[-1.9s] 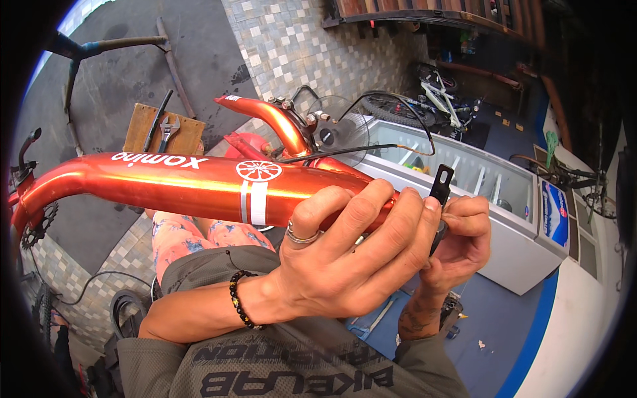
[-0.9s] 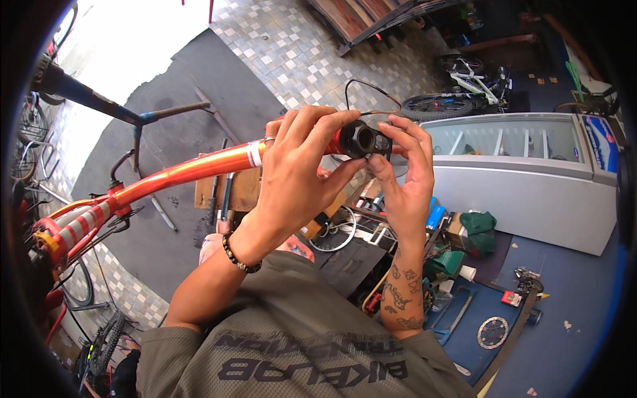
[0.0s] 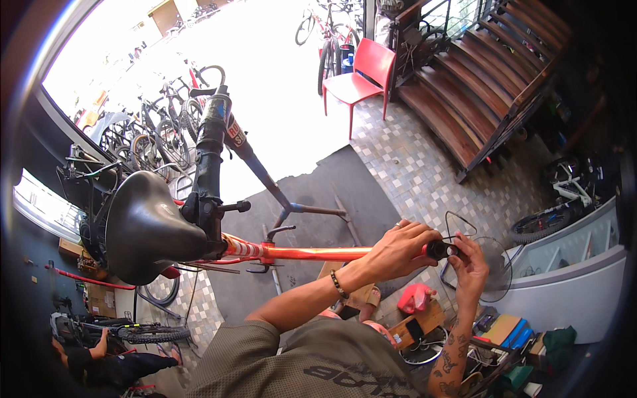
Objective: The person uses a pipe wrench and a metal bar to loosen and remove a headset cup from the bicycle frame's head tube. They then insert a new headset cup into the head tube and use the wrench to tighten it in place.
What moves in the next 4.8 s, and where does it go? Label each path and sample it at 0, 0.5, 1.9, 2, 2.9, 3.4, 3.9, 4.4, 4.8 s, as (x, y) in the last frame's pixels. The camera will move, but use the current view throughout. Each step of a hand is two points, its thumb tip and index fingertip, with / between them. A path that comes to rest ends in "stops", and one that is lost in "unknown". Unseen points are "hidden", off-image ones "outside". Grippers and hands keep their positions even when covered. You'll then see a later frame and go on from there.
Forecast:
adjustable wrench with black handle: (351, 282) (351, 282) (351, 282) (351, 282) (368, 309) (414, 349) (477, 318) (481, 288) (474, 275)
long black metal bar: (339, 280) (339, 280) (339, 280) (339, 280) (339, 280) (333, 282) (356, 283) (362, 284) (367, 280)
left hand: (433, 265)/(438, 238) (415, 284)/(415, 258) (359, 293)/(359, 288) (337, 297)/(334, 297) (353, 312)/(347, 313) (329, 298)/(322, 291) (330, 317)/(332, 312) (329, 315)/(335, 306) (344, 313)/(348, 303)
right hand: (448, 257)/(455, 241) (432, 259)/(438, 239) (464, 287)/(481, 270) (446, 312)/(460, 303) (364, 314)/(361, 315) (406, 357)/(400, 359) (478, 328)/(467, 327) (488, 295)/(476, 303) (484, 281)/(476, 293)

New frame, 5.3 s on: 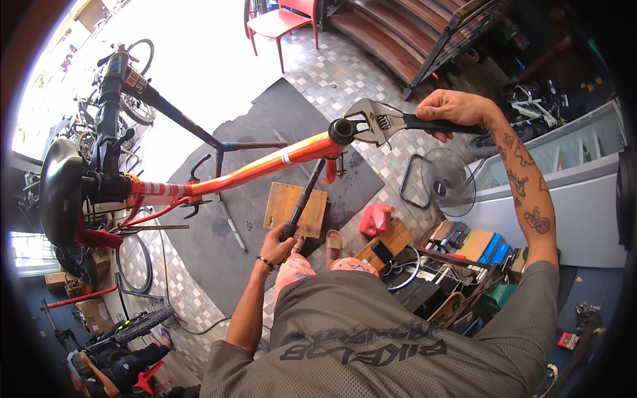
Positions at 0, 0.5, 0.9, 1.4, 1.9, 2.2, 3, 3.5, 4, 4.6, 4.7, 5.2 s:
adjustable wrench with black handle: (410, 121) (383, 119) (400, 151) (352, 196) (427, 132) (381, 104) (381, 117) (425, 145) (412, 134) (407, 142) (408, 144) (406, 154)
long black metal bar: (305, 199) (309, 203) (321, 205) (326, 205) (306, 214) (291, 235) (305, 211) (311, 207) (303, 207) (307, 206) (306, 206) (296, 207)
black headset cup with bracket: (342, 131) (343, 129) (344, 128) (346, 127) (345, 128) (344, 128) (346, 125) (349, 124) (349, 124) (350, 121) stops
left hand: (294, 240)/(296, 230) (304, 244)/(306, 233) (329, 246)/(328, 239) (339, 241)/(336, 235) (303, 264)/(302, 258) (290, 283)/(288, 277) (300, 265)/(300, 258) (308, 254)/(310, 243) (291, 254)/(299, 237) (299, 251)/(305, 234) (298, 249)/(303, 235) (291, 240)/(292, 232)
right hand: (414, 113)/(425, 132) (392, 116)/(403, 128) (409, 160)/(417, 172) (352, 202)/(342, 208) (399, 153)/(412, 143) (369, 134)/(361, 109) (377, 136)/(375, 121) (426, 147)/(417, 151) (416, 135)/(411, 142) (410, 146)/(401, 150) (414, 151)/(405, 154) (440, 181)/(427, 188)

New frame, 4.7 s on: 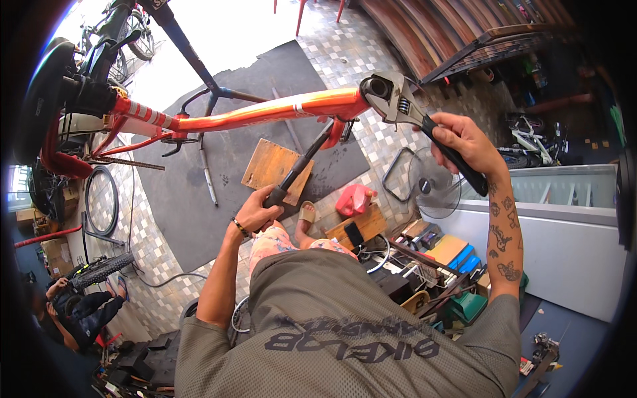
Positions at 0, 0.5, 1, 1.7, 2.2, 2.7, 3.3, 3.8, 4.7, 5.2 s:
adjustable wrench with black handle: (428, 126) (427, 135) (420, 148) (383, 166) (364, 168) (339, 161) (351, 169) (335, 180) (219, 273) (241, 233)
long black metal bar: (300, 165) (291, 163) (304, 165) (312, 170) (312, 170) (274, 187) (261, 165) (300, 116) (259, 209) (273, 202)
black headset cup with bracket: (376, 88) (381, 89) (380, 90) (377, 89) (377, 89) (376, 90) (376, 91) (373, 90) (393, 100) (399, 114)
left hand: (279, 210)/(287, 196) (275, 198)/(277, 191) (291, 209)/(294, 197) (304, 214)/(306, 201) (302, 214)/(304, 205) (253, 240)/(252, 226) (257, 254)/(250, 231) (317, 248)/(305, 221) (230, 265)/(224, 246) (219, 249)/(220, 229)
right hand: (436, 134)/(422, 135) (455, 170)/(436, 175) (439, 180)/(421, 186) (384, 196)/(367, 192) (351, 195)/(340, 191) (321, 185)/(312, 182) (332, 202)/(325, 197) (337, 239)/(337, 191) (362, 102)/(386, 82) (415, 187)/(415, 178)

